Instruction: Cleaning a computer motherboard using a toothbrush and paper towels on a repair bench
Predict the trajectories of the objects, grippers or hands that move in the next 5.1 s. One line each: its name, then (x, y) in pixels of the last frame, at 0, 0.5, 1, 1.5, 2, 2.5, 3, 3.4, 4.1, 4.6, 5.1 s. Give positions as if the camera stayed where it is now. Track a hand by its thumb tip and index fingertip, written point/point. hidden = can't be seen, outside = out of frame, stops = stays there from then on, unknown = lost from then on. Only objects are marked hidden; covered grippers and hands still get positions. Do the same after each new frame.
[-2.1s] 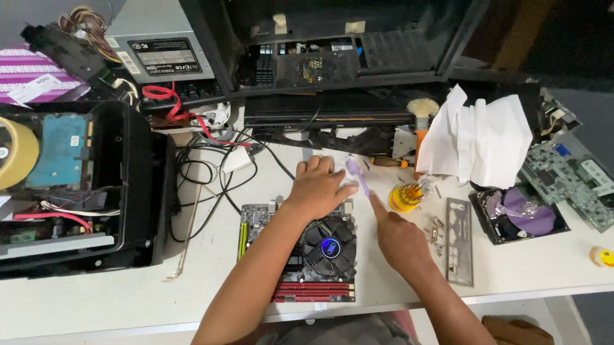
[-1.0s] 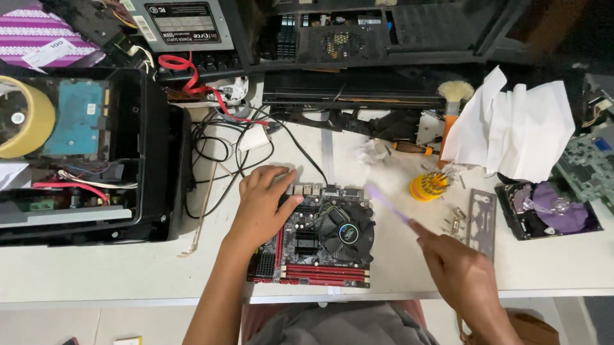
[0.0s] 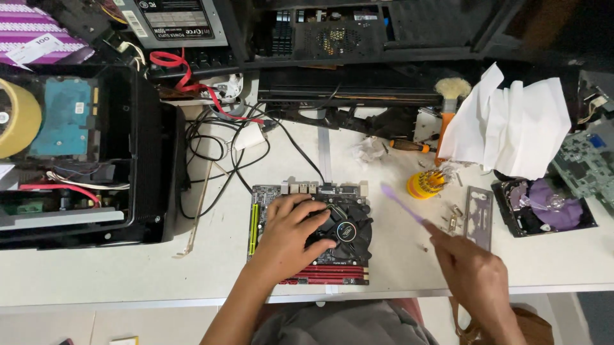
purple toothbrush: (418, 218) (402, 229) (399, 235) (405, 220) (394, 214) (394, 214) (391, 213) (389, 203) (345, 199) (361, 178) (426, 217)
left hand: (335, 242)/(328, 214) (333, 241)/(328, 215) (339, 245)/(327, 216) (338, 243)/(327, 217) (339, 245)/(325, 221) (340, 242)/(323, 218) (342, 244)/(324, 218) (327, 242)/(305, 204) (256, 223)/(252, 205) (255, 223)/(251, 205) (350, 187)/(362, 183)
right hand: (443, 245)/(431, 230) (435, 247)/(413, 230) (428, 250)/(403, 233) (432, 231)/(413, 220) (421, 235)/(403, 215) (419, 236)/(414, 218) (418, 238)/(411, 218) (411, 223)/(403, 204) (362, 205)/(352, 198) (380, 197)/(373, 183) (441, 241)/(440, 226)

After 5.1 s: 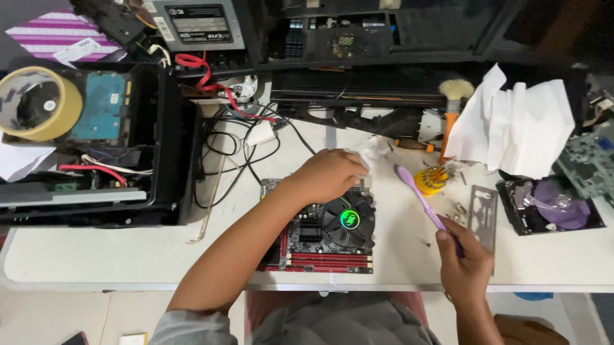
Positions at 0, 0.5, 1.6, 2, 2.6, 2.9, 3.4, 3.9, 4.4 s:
purple toothbrush: (430, 211) (434, 227) (394, 178) (362, 207) (358, 217) (360, 221) (351, 223) (334, 227) (324, 215)
motherboard with fan and red slots: (316, 225) (315, 226) (314, 190) stops
left hand: (356, 179)/(368, 177) (352, 183)/(362, 185) (257, 156)/(252, 151) (255, 156)/(250, 151) (258, 156)/(253, 151) stops
right hand: (444, 234)/(444, 219) (441, 251)/(443, 235) (402, 207)/(399, 196) (380, 221)/(371, 207) (371, 225)/(367, 211) (380, 231)/(375, 220) (367, 230)/(364, 216) (355, 234)/(346, 224) (351, 228)/(335, 215)

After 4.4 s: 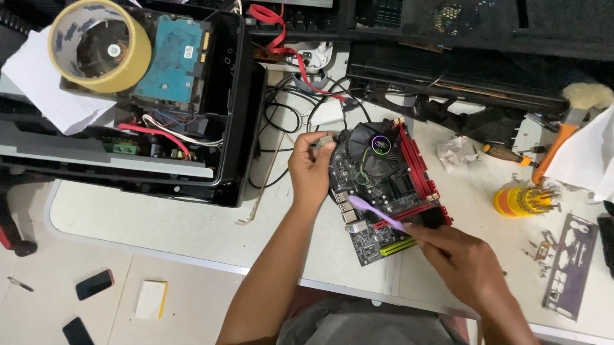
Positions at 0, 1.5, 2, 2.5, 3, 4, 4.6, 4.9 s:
purple toothbrush: (393, 223) (437, 234) (474, 236) (444, 248) (444, 245) (440, 244) (474, 238) (460, 240)
right hand: (425, 244)/(407, 226) (475, 257)/(454, 234) (509, 264)/(495, 243) (476, 269)/(460, 251) (473, 271)/(459, 248) (464, 269)/(452, 250) (495, 264)/(488, 243) (486, 266)/(478, 249)

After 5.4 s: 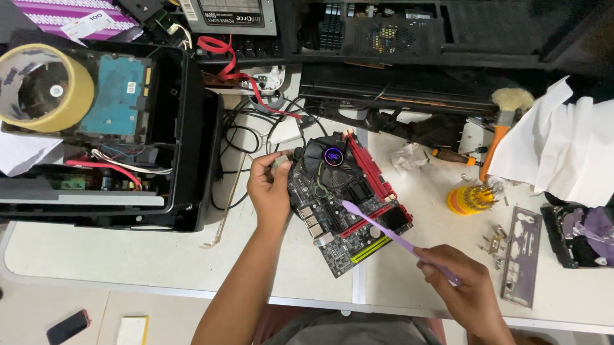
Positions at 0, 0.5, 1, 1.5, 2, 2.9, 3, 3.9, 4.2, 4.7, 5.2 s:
purple toothbrush: (401, 241) (395, 241) (392, 243) (429, 246) (425, 246) (484, 229) (478, 240) (442, 243) (440, 244) (433, 247) (432, 247)
right hand: (424, 267)/(414, 252) (428, 284)/(425, 263) (421, 284)/(416, 270) (478, 283)/(464, 273) (484, 261)/(468, 258) (537, 257)/(525, 260) (536, 256)/(523, 265) (462, 268)/(452, 252) (459, 270)/(452, 253) (449, 276)/(446, 254) (449, 278)/(445, 256)

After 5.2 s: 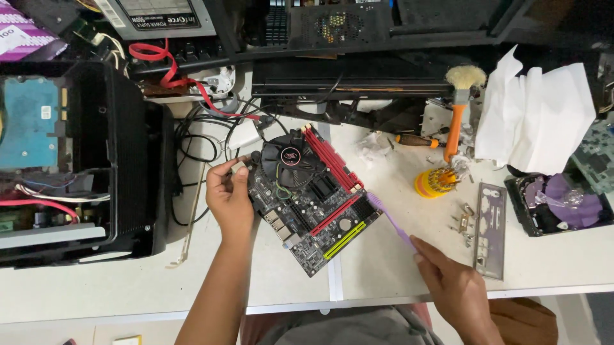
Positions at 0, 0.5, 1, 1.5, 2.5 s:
purple toothbrush: (403, 235) (392, 237) (388, 240) (387, 240) (406, 230)
right hand: (421, 263)/(416, 242) (417, 268)/(406, 243) (412, 270)/(401, 245) (414, 272)/(399, 245) (425, 262)/(416, 233)

